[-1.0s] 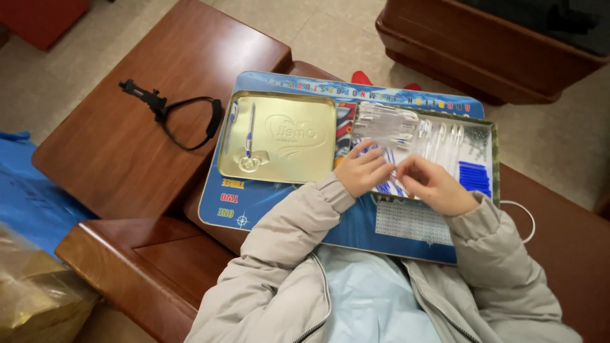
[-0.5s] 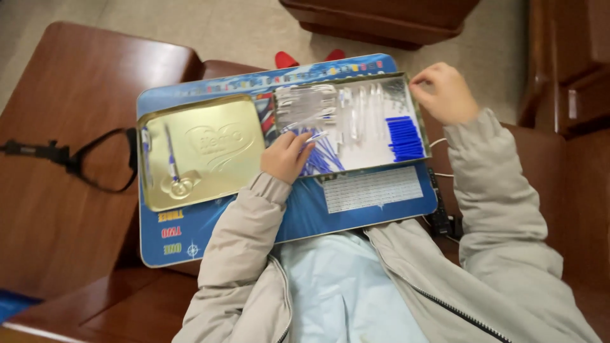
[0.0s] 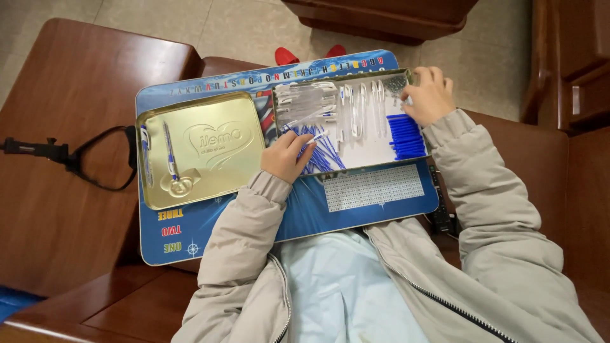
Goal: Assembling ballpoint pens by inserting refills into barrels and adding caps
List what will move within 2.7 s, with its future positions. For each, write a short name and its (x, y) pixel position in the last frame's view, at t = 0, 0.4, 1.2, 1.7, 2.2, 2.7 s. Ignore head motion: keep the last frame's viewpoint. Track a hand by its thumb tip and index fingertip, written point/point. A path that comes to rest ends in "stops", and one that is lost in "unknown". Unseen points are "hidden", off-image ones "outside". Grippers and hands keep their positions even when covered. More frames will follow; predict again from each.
left hand: (312, 144)/(311, 138) (312, 145)/(313, 138) (313, 145)/(311, 139) (308, 140)/(312, 125) (309, 143)/(314, 134) (309, 144)/(310, 135)
right hand: (403, 108)/(405, 101) (397, 107)/(399, 102) (390, 101)/(393, 100) (371, 105)/(373, 100) (319, 137)/(316, 133) (326, 136)/(322, 130)

